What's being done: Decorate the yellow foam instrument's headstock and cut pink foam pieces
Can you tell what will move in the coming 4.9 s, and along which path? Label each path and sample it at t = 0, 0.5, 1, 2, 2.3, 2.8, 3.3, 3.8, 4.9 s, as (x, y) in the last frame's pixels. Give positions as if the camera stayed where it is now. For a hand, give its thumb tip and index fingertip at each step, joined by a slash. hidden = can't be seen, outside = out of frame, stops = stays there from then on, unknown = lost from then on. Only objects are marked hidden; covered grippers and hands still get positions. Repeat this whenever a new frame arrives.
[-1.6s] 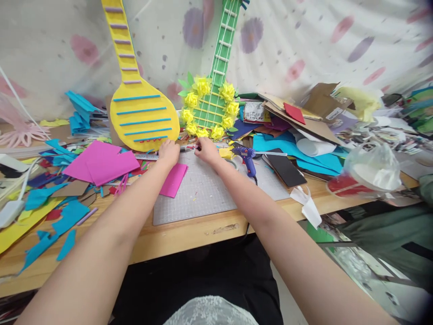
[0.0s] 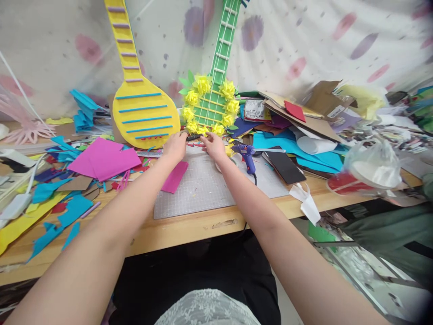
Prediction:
small folded pink foam piece: (175, 177) (175, 177) (171, 174) (165, 168) (161, 167) (161, 166) (164, 165) (160, 166) (188, 151)
scissors with pale handles: (230, 155) (217, 158) (212, 150) (213, 150) (216, 153) (214, 147) (218, 150) (218, 150) hidden
black craft knife: (194, 137) (194, 141) (183, 143) (183, 143) (183, 143) (183, 143) (183, 143) (183, 143) hidden
right hand: (202, 138)/(204, 135) (224, 164)/(224, 158) (218, 151)/(217, 148) (223, 154)/(220, 149) (224, 158)/(223, 150) (215, 148)/(214, 147) (195, 157)/(198, 166) (194, 159)/(198, 165) (192, 148)/(194, 137)

